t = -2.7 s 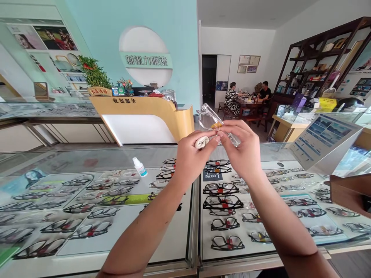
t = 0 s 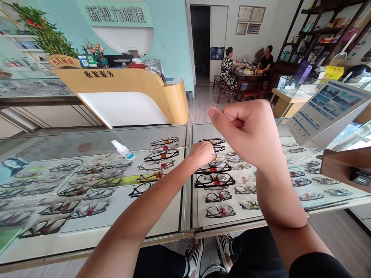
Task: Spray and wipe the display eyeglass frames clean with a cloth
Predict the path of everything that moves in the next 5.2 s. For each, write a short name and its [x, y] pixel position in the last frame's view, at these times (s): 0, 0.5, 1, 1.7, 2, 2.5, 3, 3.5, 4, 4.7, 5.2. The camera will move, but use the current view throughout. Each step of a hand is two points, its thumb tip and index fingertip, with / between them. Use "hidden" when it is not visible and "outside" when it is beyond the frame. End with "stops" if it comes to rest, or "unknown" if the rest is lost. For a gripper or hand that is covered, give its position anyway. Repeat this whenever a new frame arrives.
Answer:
black-framed eyeglasses: [213, 136] [213, 132] [205, 131] [202, 146] [199, 149] [200, 149] [198, 148] [199, 148] [198, 146] [197, 144] [202, 146]
beige cleaning cloth: hidden [204, 133] [187, 149] [180, 154] [181, 155] [182, 155] [181, 154] [181, 154] [179, 153] [178, 152] [183, 155]
right hand: [210, 108]/[241, 133] [213, 121]/[237, 147] [205, 138]/[209, 143] [200, 151]/[206, 150] [200, 153]/[204, 151] [199, 154]/[208, 152] [199, 159]/[204, 150] [201, 156]/[205, 150] [204, 150]/[206, 148] [220, 135]/[224, 132] [201, 150]/[205, 138]

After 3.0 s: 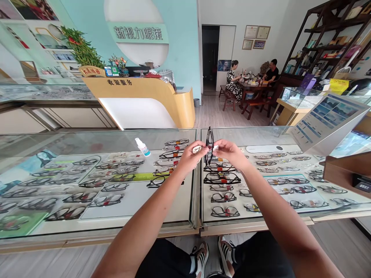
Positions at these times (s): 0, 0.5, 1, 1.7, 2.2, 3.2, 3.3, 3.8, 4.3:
black-framed eyeglasses: [209, 147] [210, 146] [209, 145] [208, 144] [212, 145] [203, 140] [208, 141] [214, 142] [221, 139]
beige cleaning cloth: [197, 149] [196, 149] [194, 148] [193, 148] [198, 151] [189, 145] [195, 149] [199, 155] [197, 152]
left hand: [210, 148]/[206, 149] [210, 148]/[207, 149] [207, 145]/[207, 146] [207, 147]/[203, 148] [211, 148]/[207, 149] [202, 140]/[201, 142] [208, 144]/[206, 145] [209, 146]/[209, 146] [198, 151]/[195, 142]
right hand: [210, 154]/[214, 149] [212, 152]/[215, 149] [215, 147]/[216, 147] [229, 136]/[232, 134] [211, 148]/[215, 139] [210, 150]/[212, 141] [207, 153]/[207, 143] [206, 152]/[207, 148] [212, 146]/[214, 143]

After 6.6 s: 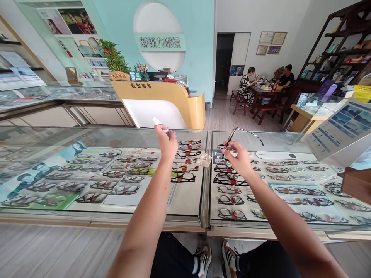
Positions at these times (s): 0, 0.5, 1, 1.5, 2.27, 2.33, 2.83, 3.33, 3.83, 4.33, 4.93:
black-framed eyeglasses: [232, 140] [229, 141] [221, 147] [217, 151] [224, 144] [225, 144] [227, 143] stops
small white spray bottle: [162, 127] [192, 143] [196, 146] [203, 147] [210, 152] [211, 152] [182, 145] [165, 141] [164, 142] [167, 145] [167, 145]
left hand: [176, 132]/[165, 129] [188, 124]/[192, 144] [191, 126]/[199, 147] [204, 134]/[203, 154] [214, 142]/[206, 160] [215, 144]/[207, 161] unknown
right hand: [222, 149]/[224, 146] [221, 150]/[222, 148] [215, 157]/[213, 155] [215, 160]/[213, 161] [223, 149]/[215, 148] [223, 148]/[215, 148] [227, 145]/[219, 147] stops

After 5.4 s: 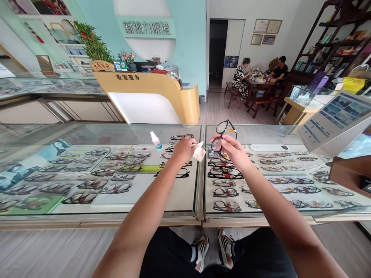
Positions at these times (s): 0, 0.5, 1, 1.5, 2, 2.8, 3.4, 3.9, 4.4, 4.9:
beige cleaning cloth: [199, 152] [203, 147] [205, 150] [206, 152] [208, 150] [210, 149] [211, 149] [210, 149] [207, 150] [211, 148]
left hand: [196, 145]/[197, 147] [204, 140]/[198, 139] [206, 141]/[202, 139] [209, 141]/[204, 141] [207, 139]/[204, 139] [209, 140]/[206, 141] [211, 143]/[208, 142] [210, 139]/[206, 138] [211, 139]/[205, 138] [211, 141]/[207, 135]

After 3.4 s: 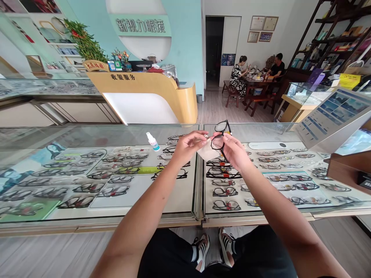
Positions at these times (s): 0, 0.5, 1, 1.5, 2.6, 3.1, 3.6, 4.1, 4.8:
left hand: [208, 143]/[205, 142] [207, 139]/[203, 138] [208, 139]/[203, 138] [208, 141]/[205, 135] [203, 134]/[208, 139] [202, 133]/[204, 140] [199, 132]/[200, 141] [204, 134]/[202, 141] [210, 139]/[205, 143]
right hand: [222, 136]/[217, 137] [222, 136]/[217, 138] [216, 143]/[211, 143] [220, 138]/[215, 138] [221, 138]/[215, 140] [216, 142]/[210, 143] [214, 144]/[207, 144] [218, 140]/[213, 140] [215, 142]/[210, 141]

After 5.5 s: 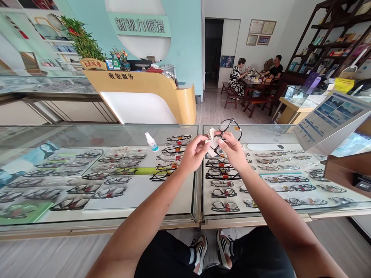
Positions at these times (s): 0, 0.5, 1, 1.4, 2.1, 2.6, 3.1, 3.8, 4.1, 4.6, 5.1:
black-framed eyeglasses: [222, 134] [221, 135] [221, 135] [217, 136] [216, 138] stops
beige cleaning cloth: [211, 142] [213, 147] [212, 147] [212, 149] [212, 150] [212, 151] [213, 150] [212, 148] stops
left hand: [212, 143]/[209, 145] [215, 146]/[214, 142] [215, 145]/[212, 136] [216, 146]/[211, 143] [219, 155]/[219, 149] [218, 155]/[217, 152] [220, 155]/[220, 151] [220, 153]/[217, 142] [222, 156]/[221, 149] [226, 157]/[220, 146] [219, 153]/[219, 144]
right hand: [218, 140]/[212, 136] [218, 140]/[209, 137] [218, 140]/[209, 136] [217, 143]/[207, 137] [218, 141]/[214, 145] [217, 142]/[215, 144] [218, 141]/[215, 142] [216, 142]/[216, 142] [204, 149]/[216, 145] [216, 142]/[218, 141] [219, 138]/[218, 143]

